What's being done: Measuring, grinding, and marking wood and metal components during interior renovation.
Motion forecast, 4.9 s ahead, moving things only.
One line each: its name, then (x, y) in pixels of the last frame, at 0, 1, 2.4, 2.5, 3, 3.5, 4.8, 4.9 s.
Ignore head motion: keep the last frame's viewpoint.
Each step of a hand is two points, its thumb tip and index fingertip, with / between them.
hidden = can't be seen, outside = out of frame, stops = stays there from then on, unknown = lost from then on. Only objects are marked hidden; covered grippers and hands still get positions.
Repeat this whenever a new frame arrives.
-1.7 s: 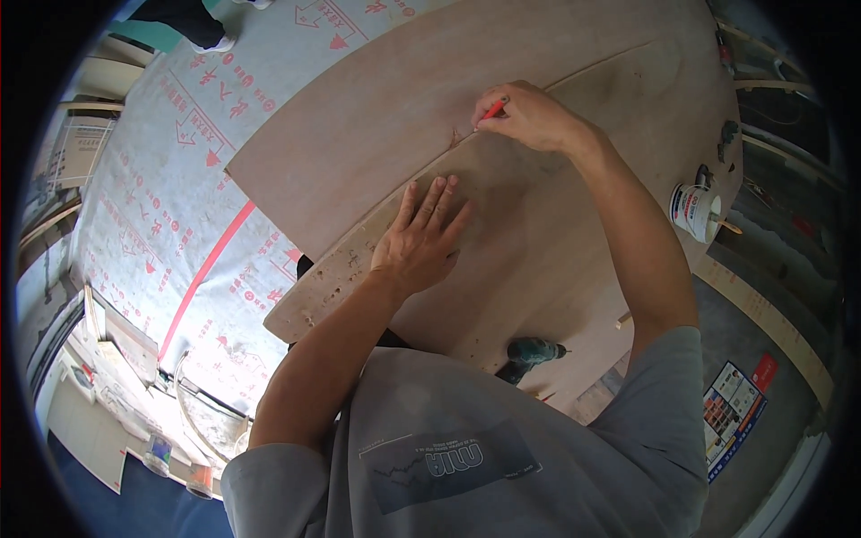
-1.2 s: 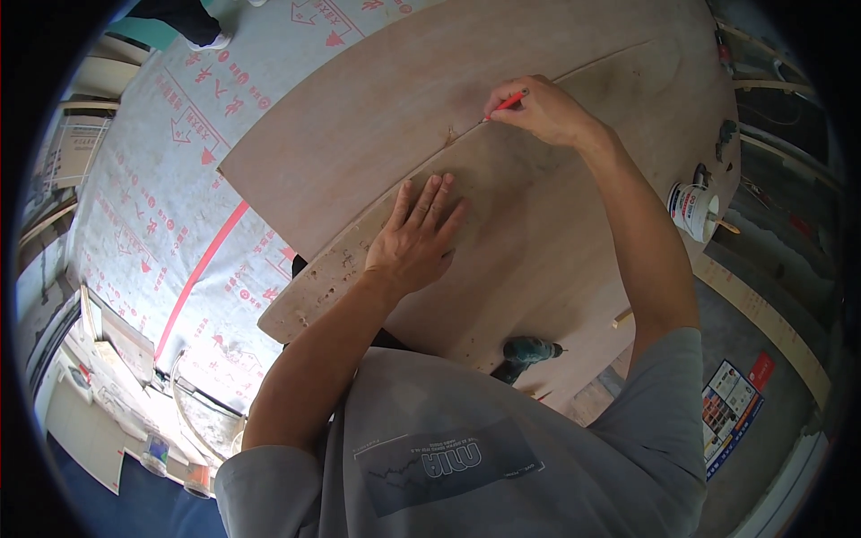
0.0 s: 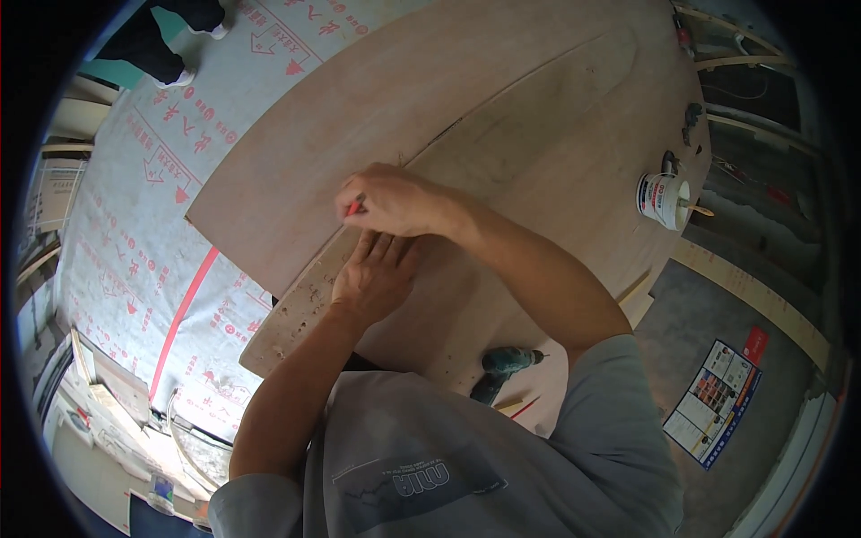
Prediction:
red pencil: (354, 208) (502, 89) (529, 93) (529, 92) (529, 91) (532, 89) (609, 110) (606, 108)
left hand: (410, 275)/(416, 237) (408, 282)/(420, 236) (350, 293)/(325, 250) (267, 303)/(241, 287) (297, 316)/(281, 317) stops
right hand: (347, 220)/(351, 216) (481, 101)/(481, 104) (506, 84)/(518, 68) (509, 84)/(520, 70) (510, 82)/(518, 69) (512, 80)/(520, 67) (612, 95)/(615, 95) (609, 93)/(613, 93)

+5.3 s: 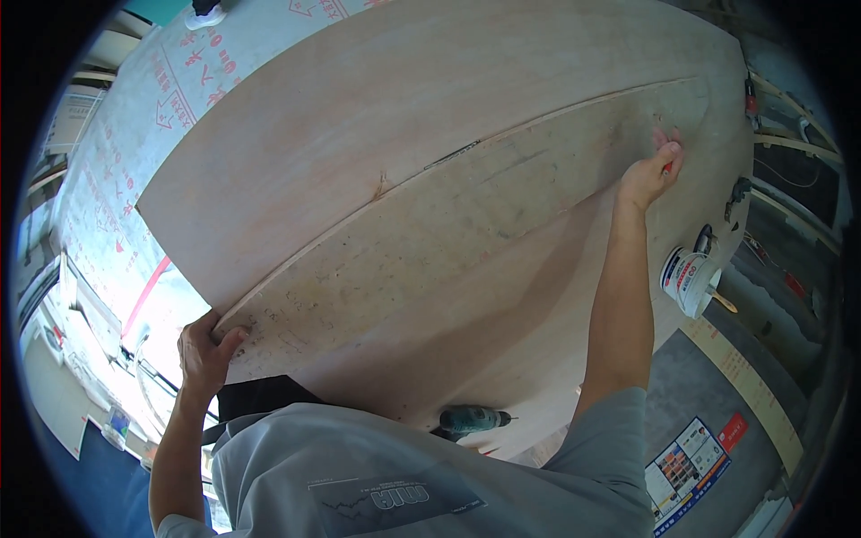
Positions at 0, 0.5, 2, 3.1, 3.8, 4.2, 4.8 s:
red pencil: (669, 164) (540, 119) (569, 130) (558, 112) (665, 85) (628, 91) (699, 89)
long narrow wooden board: (471, 208) (471, 209) (454, 220) (482, 203) (481, 207) (472, 208) (479, 232)
left hand: (248, 327)/(229, 324) (245, 329)/(229, 321) (250, 328)/(233, 319) (426, 293)/(447, 243) (420, 301)/(435, 249) (412, 302)/(426, 252) (407, 313)/(416, 283)
right hand: (678, 143)/(678, 134) (520, 107)/(528, 128) (537, 112)/(532, 100) (531, 118)/(530, 123) (648, 83)/(648, 87) (621, 88)/(623, 89) (690, 81)/(692, 82)

